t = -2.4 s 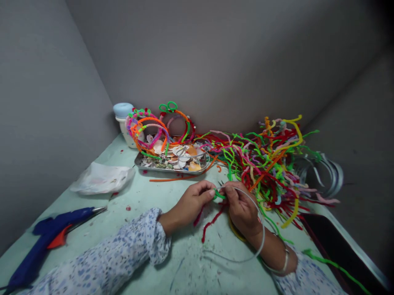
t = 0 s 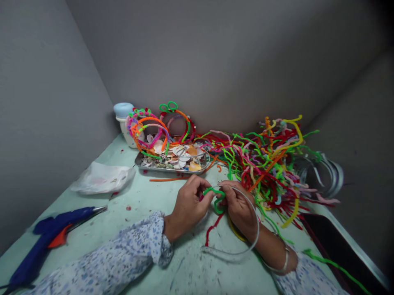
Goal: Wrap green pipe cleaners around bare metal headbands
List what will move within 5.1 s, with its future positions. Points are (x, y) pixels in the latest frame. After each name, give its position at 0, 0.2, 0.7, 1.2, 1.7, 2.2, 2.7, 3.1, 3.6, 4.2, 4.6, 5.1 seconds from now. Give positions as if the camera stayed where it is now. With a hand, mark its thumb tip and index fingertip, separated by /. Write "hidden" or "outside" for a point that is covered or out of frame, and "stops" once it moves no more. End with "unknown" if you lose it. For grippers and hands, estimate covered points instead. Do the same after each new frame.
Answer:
bare metal headband: (257, 223) (257, 223) (256, 224) (255, 224) (254, 226) (258, 225) (255, 222) (254, 220) (240, 205) stops
green pipe cleaner: (218, 197) (227, 199) (224, 203) (196, 179) (199, 174) (199, 175) (199, 175) (199, 174) (193, 169) (195, 169) (199, 173) (202, 166)
magenta pipe cleaner: (201, 197) (200, 196) (200, 197) (197, 204) (194, 212) (198, 213) (196, 210) (197, 210) (192, 203) (193, 205) (195, 210) (197, 198)
left hand: (212, 192)/(210, 191) (213, 190)/(211, 192) (211, 190)/(210, 193) (213, 187)/(207, 192) (212, 191)/(209, 192) (211, 183)/(213, 193) (212, 184)/(210, 194) (216, 185)/(211, 193) (209, 179)/(204, 187) (211, 182)/(208, 188) (212, 187)/(208, 193) (210, 178)/(209, 187)
right hand: (224, 187)/(218, 186) (224, 187)/(218, 188) (223, 188)/(216, 188) (224, 189)/(217, 188) (223, 191)/(216, 191) (223, 186)/(217, 187) (222, 189)/(216, 186) (224, 189)/(217, 186) (234, 176)/(225, 184) (228, 180)/(233, 189) stops

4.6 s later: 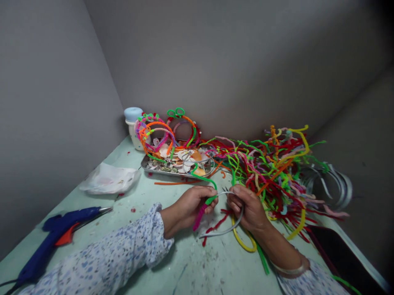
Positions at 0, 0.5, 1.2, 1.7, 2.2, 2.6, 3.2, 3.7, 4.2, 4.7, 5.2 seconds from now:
green pipe cleaner: (204, 179) (208, 172) (209, 172) (210, 172) (212, 173) (213, 175) (219, 179) (219, 186) (219, 186) (218, 200) (219, 202)
magenta pipe cleaner: (200, 216) (203, 204) (205, 197) (204, 198) (205, 200) (205, 200) (205, 198) (205, 197) (203, 200) (201, 204) (199, 208)
left hand: (218, 193)/(214, 199) (216, 183)/(214, 193) (216, 193)/(222, 188) (216, 193)/(221, 188) (217, 196)/(223, 189) (218, 198)/(222, 193) (219, 195)/(223, 191) (219, 194)/(221, 192) (223, 191)/(222, 192) (221, 190)/(218, 198) (222, 194)/(218, 197)

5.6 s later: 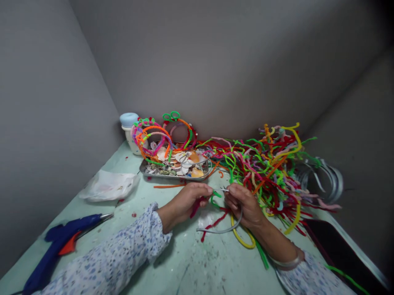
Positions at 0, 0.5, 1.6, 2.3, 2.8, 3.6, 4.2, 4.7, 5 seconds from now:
bare metal headband: (241, 215) (242, 212) (241, 211) (224, 208) (225, 231) (232, 234) (236, 234) (240, 236) (245, 235)
green pipe cleaner: (215, 197) (213, 197) (217, 202) (209, 202) (215, 211) (222, 214) (225, 216) (231, 207) (229, 190)
left hand: (214, 193)/(211, 196) (206, 190)/(203, 191) (203, 188)/(200, 191) (204, 187)/(200, 191) (208, 192)/(203, 195) (211, 195)/(211, 198) (213, 199)/(212, 199) (214, 200)/(214, 202) (216, 200)/(215, 202)
right hand: (229, 188)/(232, 196) (231, 183)/(221, 184) (245, 179)/(227, 179) (213, 201)/(211, 192) (225, 194)/(216, 188) (222, 197)/(214, 193) (222, 197)/(219, 196) (221, 197)/(222, 199) (218, 198)/(224, 200)

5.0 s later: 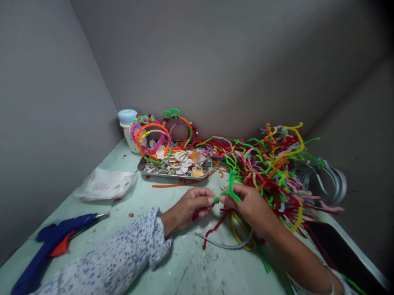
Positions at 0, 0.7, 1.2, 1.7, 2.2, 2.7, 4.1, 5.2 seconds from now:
bare metal headband: (247, 238) (253, 235) (257, 236) (246, 233) (236, 237) (237, 238) (244, 234) (246, 235)
green pipe cleaner: (231, 190) (235, 185) (232, 184) (218, 173) (227, 175) (228, 177) (219, 202) (224, 206)
left hand: (217, 201)/(216, 203) (219, 202)/(216, 203) (220, 206)/(218, 207) (213, 193)/(209, 196) (216, 198)/(212, 200) stops
right hand: (219, 199)/(225, 201) (221, 194)/(228, 207) (223, 200)/(229, 205) (224, 190)/(227, 188) (223, 195)/(217, 192) (223, 195)/(218, 194) (223, 198)/(222, 203) (224, 195)/(231, 207)

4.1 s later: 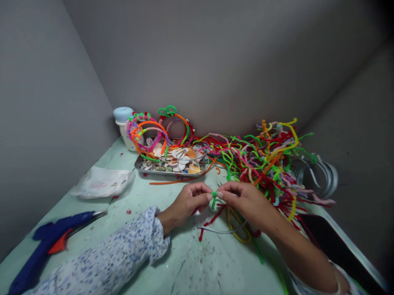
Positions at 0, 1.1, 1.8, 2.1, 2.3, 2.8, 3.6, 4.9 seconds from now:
green pipe cleaner: (214, 197) (220, 201) (223, 203) (222, 207) (224, 209) (229, 210) (236, 195) (224, 173)
left hand: (214, 196)/(212, 198) (213, 194)/(211, 196) (210, 192)/(208, 195) (211, 193)/(209, 196) (211, 194)/(210, 196) (211, 193)/(208, 195) (212, 194)/(209, 198) (208, 188)/(204, 192)
right hand: (219, 193)/(218, 198) (219, 190)/(226, 202) (226, 192)/(215, 186) (221, 194)/(212, 190) (220, 194)/(213, 191) (220, 193)/(214, 189) (219, 194)/(215, 193) (221, 188)/(217, 187)

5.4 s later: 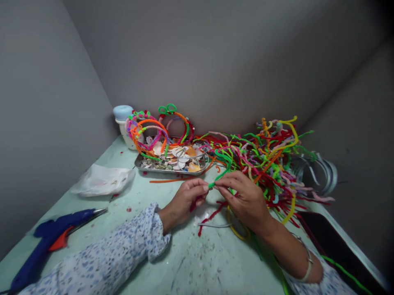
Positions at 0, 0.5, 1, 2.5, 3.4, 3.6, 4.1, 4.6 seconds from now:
green pipe cleaner: (225, 170) (223, 172) (223, 172) (215, 190) (226, 202) (228, 204) (225, 201) (224, 204)
right hand: (221, 186)/(215, 185) (220, 186)/(215, 185) (220, 187)/(215, 184) (220, 185)/(218, 192) (219, 185)/(222, 197) (219, 186)/(223, 197) (226, 188)/(217, 186) (221, 191)/(214, 189)

